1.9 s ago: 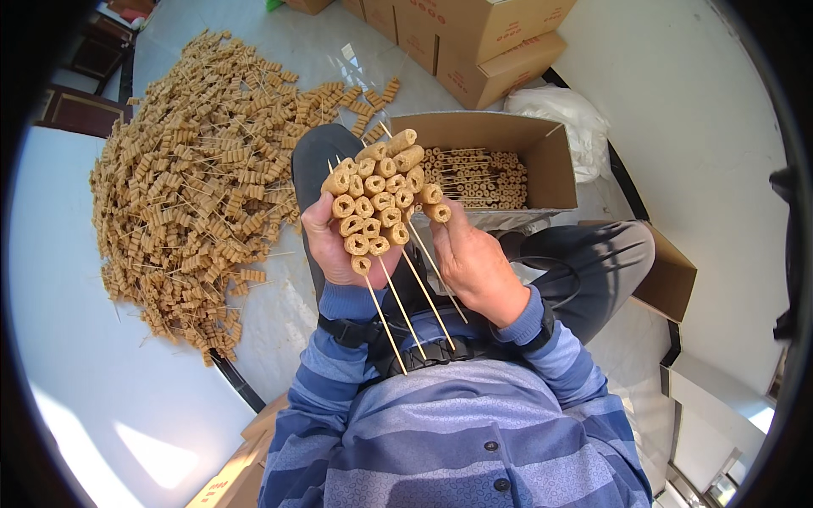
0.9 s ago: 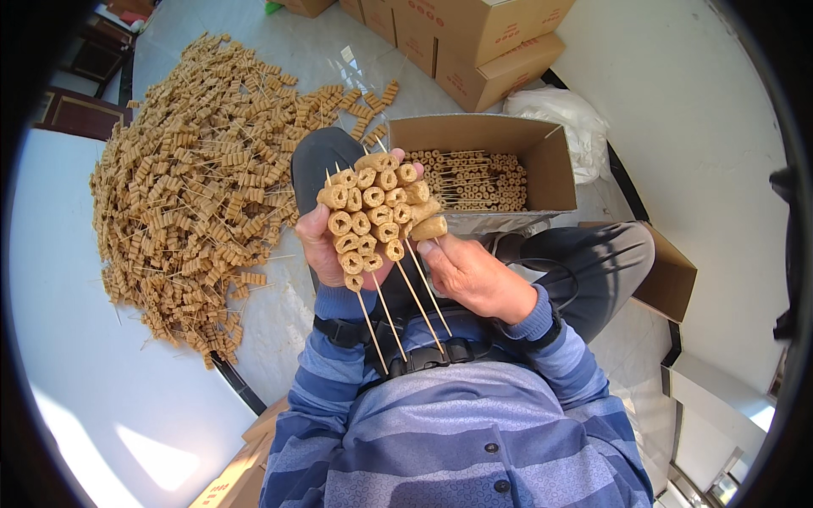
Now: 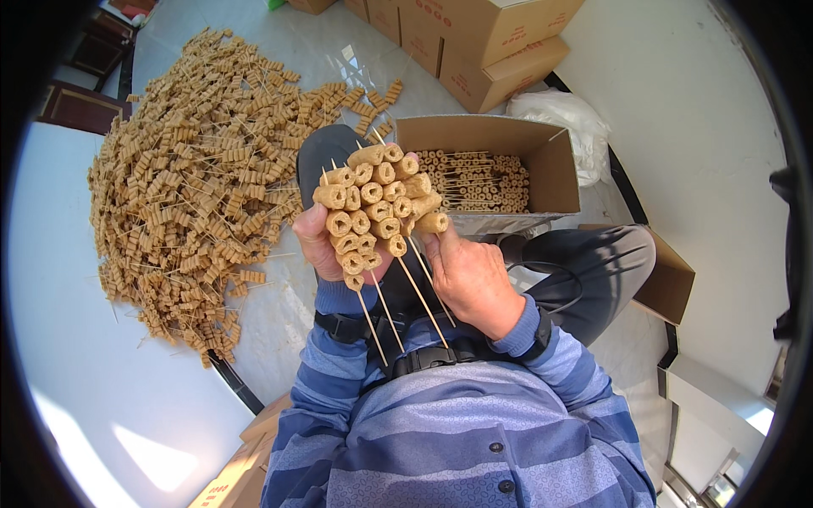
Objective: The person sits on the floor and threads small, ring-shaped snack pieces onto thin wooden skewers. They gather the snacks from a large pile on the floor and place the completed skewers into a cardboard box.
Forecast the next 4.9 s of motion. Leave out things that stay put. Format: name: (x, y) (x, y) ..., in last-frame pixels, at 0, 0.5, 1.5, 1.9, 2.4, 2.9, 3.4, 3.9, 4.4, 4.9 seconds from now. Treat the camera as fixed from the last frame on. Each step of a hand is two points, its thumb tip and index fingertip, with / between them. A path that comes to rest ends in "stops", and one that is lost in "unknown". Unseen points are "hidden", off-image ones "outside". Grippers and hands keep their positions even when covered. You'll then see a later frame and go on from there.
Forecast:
bundle of snack skewers: (375, 210) (368, 209) (385, 218) (384, 220) (389, 214) (401, 183) (412, 193) (438, 181) (469, 168) (512, 150)
left hand: (308, 203)/(371, 153) (296, 208)/(353, 162) (316, 208)/(389, 159) (318, 207)/(380, 162) (338, 201)/(391, 153) (361, 183)/(379, 117) (389, 201)/(395, 140) (440, 233)/(418, 151) (478, 188)/(451, 141) (529, 157)/(506, 122)
right hand: (430, 244)/(441, 231) (427, 241)/(439, 226) (436, 222)/(437, 193) (442, 233)/(432, 205) (434, 235)/(451, 188) (385, 263)/(453, 147) (396, 246)/(447, 160) (437, 223)/(457, 159) (497, 186)/(475, 152) (536, 161)/(507, 137)

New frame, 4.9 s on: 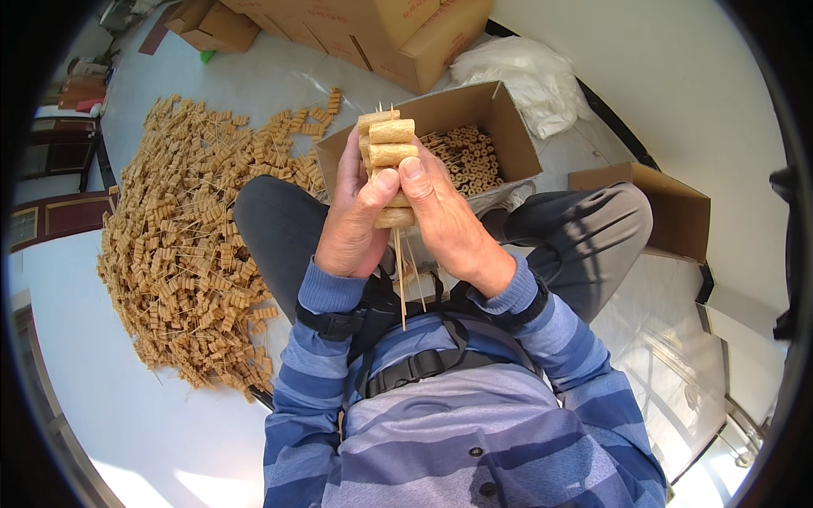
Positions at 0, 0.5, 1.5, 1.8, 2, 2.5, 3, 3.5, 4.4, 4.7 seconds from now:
bundle of snack skewers: (389, 159) (443, 124) (410, 141) (424, 142) (420, 141) (422, 135) (490, 129) (497, 159) (493, 164) (489, 165)
left hand: (391, 169)/(385, 122) (424, 132)/(421, 110) (350, 134)/(391, 119) (353, 138)/(402, 122) (347, 139)/(397, 119) (354, 136)/(400, 118) (471, 164)/(464, 111) (479, 193)/(492, 153) (483, 180)/(481, 153) (478, 177)/(477, 157)
right hand: (409, 166)/(394, 138) (446, 126)/(411, 129) (436, 234)/(421, 256) (433, 208)/(414, 215) (430, 209)/(411, 208) (431, 209)/(407, 203) (492, 221)/(471, 216) (478, 236)/(467, 222) (468, 239)/(465, 224) (465, 244)/(463, 226)

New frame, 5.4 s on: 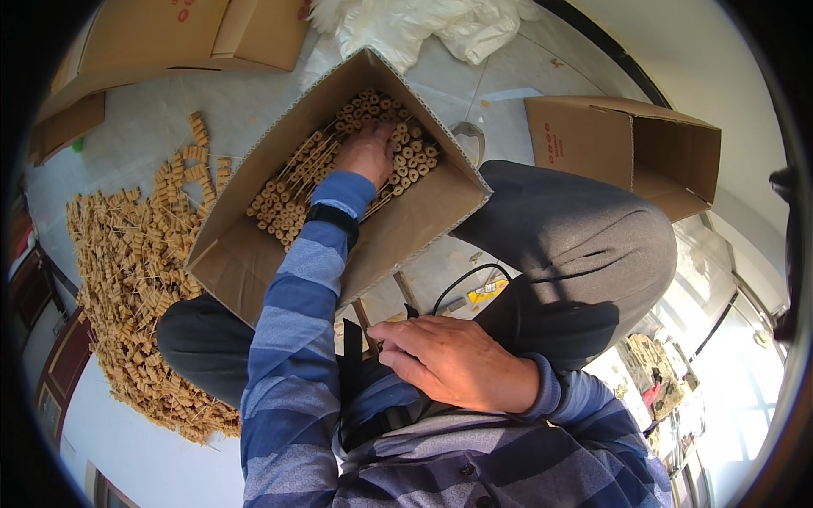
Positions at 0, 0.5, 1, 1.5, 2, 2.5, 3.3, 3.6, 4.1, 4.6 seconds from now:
left hand: (390, 144)/(392, 126) (387, 138)/(389, 117) (359, 184)/(349, 174) (375, 175)/(367, 165) (365, 177)/(356, 164) (373, 156)/(374, 138) (378, 143)/(382, 127) (357, 146)/(367, 133) (364, 160)/(374, 131) (367, 153)/(383, 132)

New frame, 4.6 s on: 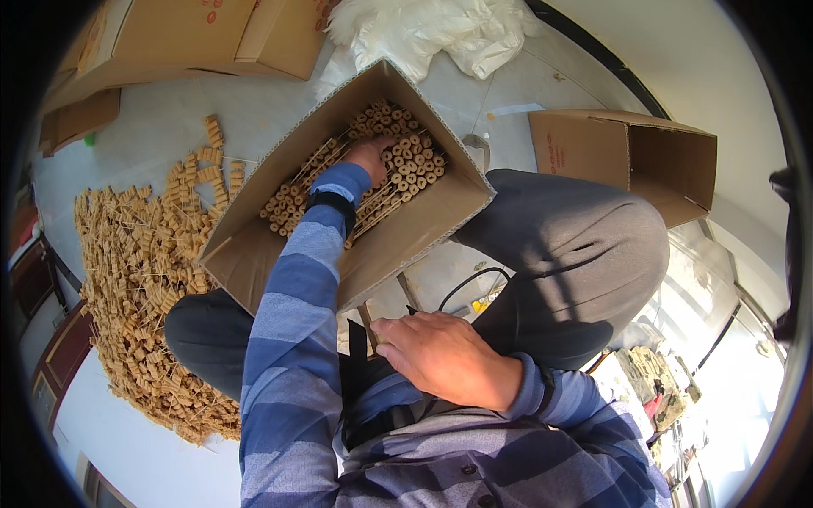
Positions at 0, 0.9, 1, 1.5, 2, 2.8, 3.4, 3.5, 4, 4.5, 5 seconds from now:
pair of snack skewers: hidden hidden hidden (289, 325) (289, 325) (286, 358) (231, 464) (229, 466) (245, 471) (281, 441) (250, 364)
left hand: (377, 162)/(392, 142) (286, 230)/(283, 195) (231, 302)/(221, 265) (281, 391)/(279, 386) (335, 300)/(320, 299) (321, 330)/(307, 328) (291, 435)/(267, 424) (289, 440)/(265, 430) (285, 460)/(254, 444) (206, 398)/(196, 386) (292, 268)/(289, 267)
right hand: (388, 354)/(387, 329) (391, 325)/(391, 302) (394, 317)/(396, 298) (377, 335)/(375, 318) (392, 327)/(385, 313) (332, 345)/(325, 330) (262, 446)/(247, 437) (265, 443)/(247, 431) (276, 446)/(263, 437) (378, 401)/(377, 386) (356, 332)/(354, 321)

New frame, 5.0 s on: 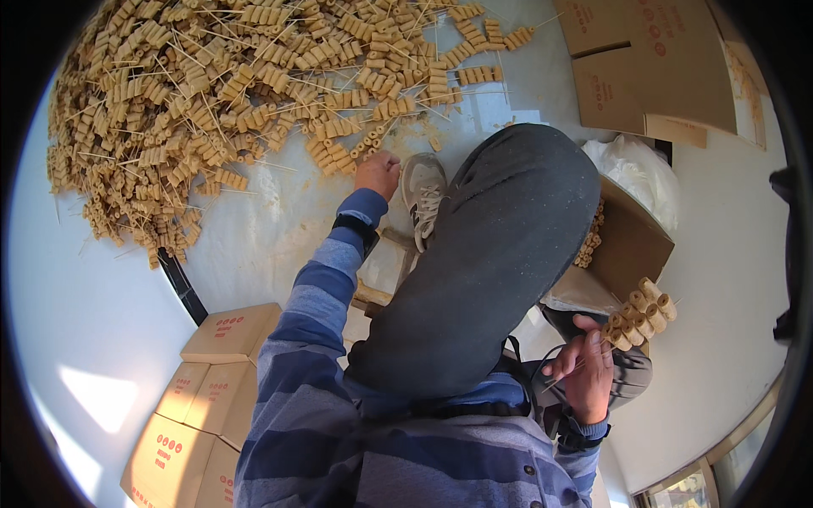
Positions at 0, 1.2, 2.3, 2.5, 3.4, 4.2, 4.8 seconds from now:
pair of snack skewers: (639, 316) (639, 302) (719, 370) (717, 360) (722, 376) (679, 486) (680, 495)
single snack skewer: hidden hidden hidden hidden (608, 239) (676, 337) (710, 382)
small flat snack piece: hidden hidden hidden hidden hidden (622, 343) (619, 362)
left hand: (396, 165)/(394, 160) (425, 137)/(421, 136) (563, 224)/(564, 222) (547, 224)/(541, 217) (583, 247)/(578, 238) (638, 331)/(643, 328) (622, 365)/(643, 343)
right hand: (601, 331)/(576, 317) (597, 329)/(580, 325) (689, 366)/(692, 356) (688, 363)/(683, 353) (681, 328)/(673, 307) (623, 381)/(604, 367) (660, 379)/(654, 357)

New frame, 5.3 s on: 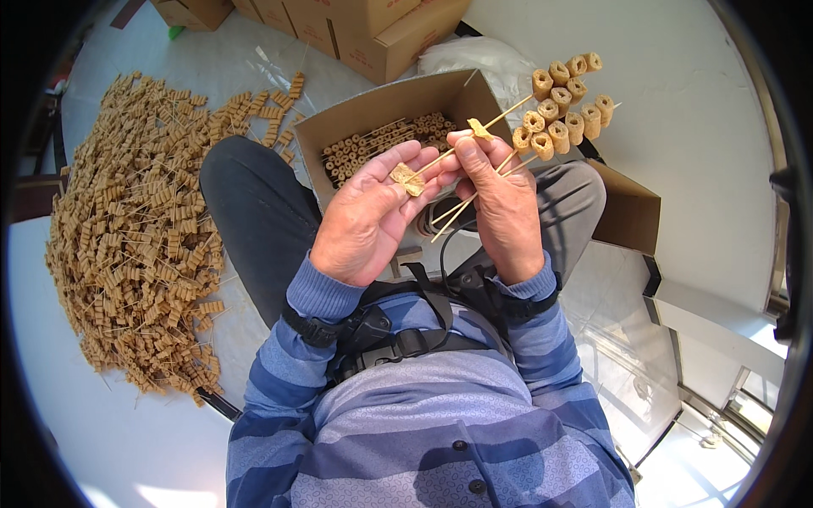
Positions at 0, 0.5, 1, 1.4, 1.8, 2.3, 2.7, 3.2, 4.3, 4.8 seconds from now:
pair of snack skewers: (559, 127) (565, 132) (562, 145) (537, 154) (535, 154) (542, 156) (548, 160) (553, 169) (588, 190) (511, 160)
single snack skewer: (556, 76) (563, 81) (566, 104) (538, 119) (536, 118) (541, 119) (548, 121) (551, 131) (601, 129) (498, 136)
small flat snack piece: (406, 179) (404, 175) (402, 167) (408, 166) (401, 173) (406, 175) (408, 181) (408, 183) (395, 194) (407, 184)
left hand: (406, 185)/(421, 143) (401, 182)/(411, 146) (411, 182)/(403, 139) (413, 181)/(406, 136) (418, 187)/(397, 144) (405, 192)/(395, 175) (402, 196)/(398, 180) (403, 199)/(396, 175) (390, 206)/(386, 181) (409, 210)/(394, 166)
right hand: (467, 140)/(451, 139) (467, 141)/(451, 139) (467, 146)/(455, 145) (472, 145)/(455, 146) (467, 149)/(451, 149) (473, 151)/(456, 151) (471, 155)/(460, 158) (472, 158)/(459, 159) (462, 168)/(454, 171) (457, 155)/(442, 165)

